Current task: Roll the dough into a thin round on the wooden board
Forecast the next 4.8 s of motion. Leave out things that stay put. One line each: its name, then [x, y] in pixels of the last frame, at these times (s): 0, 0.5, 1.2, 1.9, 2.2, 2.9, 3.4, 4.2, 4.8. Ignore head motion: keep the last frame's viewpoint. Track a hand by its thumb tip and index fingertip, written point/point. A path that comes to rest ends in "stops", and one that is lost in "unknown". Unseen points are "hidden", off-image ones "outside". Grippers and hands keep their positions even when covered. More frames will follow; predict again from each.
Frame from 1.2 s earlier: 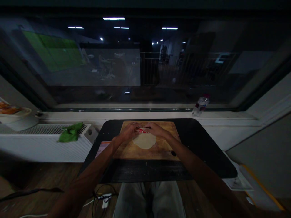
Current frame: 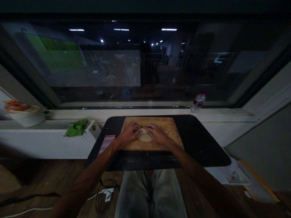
wooden rolling pin with red label: [144, 131] [146, 133] [145, 134] [146, 142] [147, 139] [147, 131] [146, 128] [147, 134] [146, 132]
flat round of dough: [145, 134] [146, 135] [145, 136] [146, 142] [147, 140] [146, 132] [146, 132] [146, 130] [146, 129]
left hand: [140, 130]/[140, 130] [142, 126]/[141, 127] [137, 124]/[136, 122] [134, 140]/[135, 132] [135, 135]/[135, 128] [137, 117]/[136, 113] [138, 111]/[137, 109] [138, 128]/[134, 121] [138, 127]/[137, 123]
right hand: [146, 132]/[142, 129] [150, 129]/[147, 127] [154, 128]/[153, 122] [156, 142]/[156, 133] [156, 136]/[156, 130] [155, 119]/[155, 113] [155, 112]/[155, 109] [155, 127]/[155, 120] [155, 124]/[156, 118]

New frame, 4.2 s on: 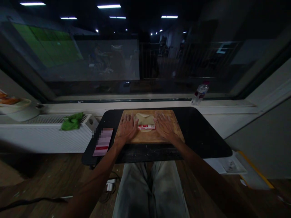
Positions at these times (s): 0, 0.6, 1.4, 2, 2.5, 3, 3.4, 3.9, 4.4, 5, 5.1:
wooden rolling pin with red label: [146, 127] [146, 125] [146, 118] [144, 118] [144, 114] [145, 113] [145, 117] [157, 105] [154, 115] [144, 128] [144, 129]
flat round of dough: [145, 122] [145, 121] [145, 125] [144, 123] [145, 124] [145, 123] [145, 123] [148, 123] [145, 132] stops
left hand: [136, 120]/[133, 114] [137, 120]/[136, 116] [137, 99]/[135, 104] [136, 100]/[134, 104] [139, 110]/[137, 106] [140, 107]/[138, 105] [129, 109]/[128, 104] [151, 120]/[145, 111] [134, 124]/[135, 124] [133, 120]/[132, 119] [135, 121]/[136, 121]
right hand: [154, 119]/[155, 112] [155, 116]/[155, 110] [152, 99]/[153, 106] [152, 99]/[151, 104] [148, 109]/[148, 106] [147, 106]/[147, 107] [151, 118]/[148, 114] [165, 111]/[163, 108] [163, 120]/[160, 115] [155, 131]/[151, 127] [154, 131]/[151, 128]

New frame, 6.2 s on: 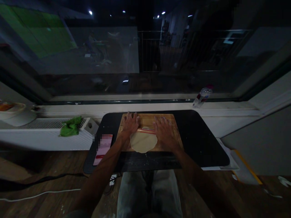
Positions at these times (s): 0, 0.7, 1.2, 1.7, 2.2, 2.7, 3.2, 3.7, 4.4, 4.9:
wooden rolling pin with red label: [145, 130] [144, 131] [144, 135] [145, 132] [145, 134] [146, 132] [145, 125] [144, 129] [145, 137] [144, 127]
left hand: [137, 118]/[136, 113] [137, 120]/[135, 117] [133, 132]/[132, 124] [133, 129]/[133, 123] [132, 130]/[132, 124] [133, 128]/[133, 123] [133, 117]/[133, 116] [134, 124]/[134, 121] [133, 135]/[132, 129] [135, 120]/[132, 116]
right hand: [155, 125]/[154, 118] [151, 125]/[153, 120] [151, 132]/[151, 125] [156, 126]/[155, 120] [157, 128]/[156, 123] [156, 126]/[155, 120] [152, 116]/[153, 113] [152, 123]/[153, 119] [154, 135]/[155, 128] [150, 120]/[153, 116]

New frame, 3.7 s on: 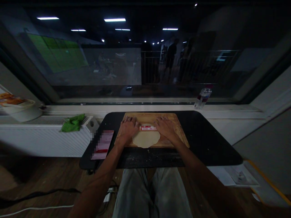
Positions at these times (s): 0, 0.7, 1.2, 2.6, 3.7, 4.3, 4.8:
wooden rolling pin with red label: [147, 128] [147, 135] [147, 126] [146, 130] [144, 129] [144, 125] [144, 125]
left hand: [137, 122]/[136, 120] [136, 132]/[135, 127] [138, 118]/[135, 115] [139, 125]/[138, 126] [137, 121]/[135, 121] [135, 111]/[133, 114] [135, 115]/[134, 117]
right hand: [155, 122]/[156, 119] [156, 132]/[158, 126] [152, 118]/[155, 116] [151, 133]/[148, 128] [152, 122]/[153, 119] [148, 114]/[152, 113] [148, 118]/[152, 115]

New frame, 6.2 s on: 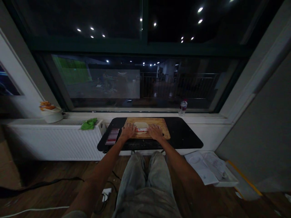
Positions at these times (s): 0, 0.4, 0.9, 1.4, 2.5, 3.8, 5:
left hand: [135, 127]/[134, 124] [135, 128]/[135, 126] [135, 125]/[135, 124] [135, 119]/[134, 120] [134, 128]/[134, 125] [136, 128]/[133, 126] [134, 120]/[131, 118]
right hand: [148, 128]/[148, 125] [148, 128]/[148, 126] [148, 123]/[148, 122] [146, 121]/[147, 119] [148, 127]/[149, 125] [148, 124]/[148, 122] [144, 120]/[144, 117]

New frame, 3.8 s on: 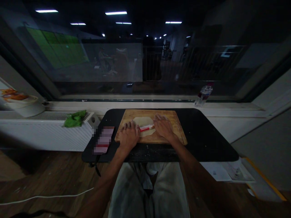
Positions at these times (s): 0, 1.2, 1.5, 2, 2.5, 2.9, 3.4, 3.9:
wooden rolling pin with red label: [146, 128] [143, 123] [142, 120] [143, 124] [142, 123] stops
left hand: [136, 126]/[133, 121] [134, 114]/[130, 110] [134, 109]/[133, 106] [136, 114]/[136, 113] stops
right hand: [154, 120]/[153, 116] [147, 112]/[147, 108] [146, 110]/[148, 106] [148, 120]/[152, 114] [148, 116]/[151, 112] [146, 113]/[150, 109] stops

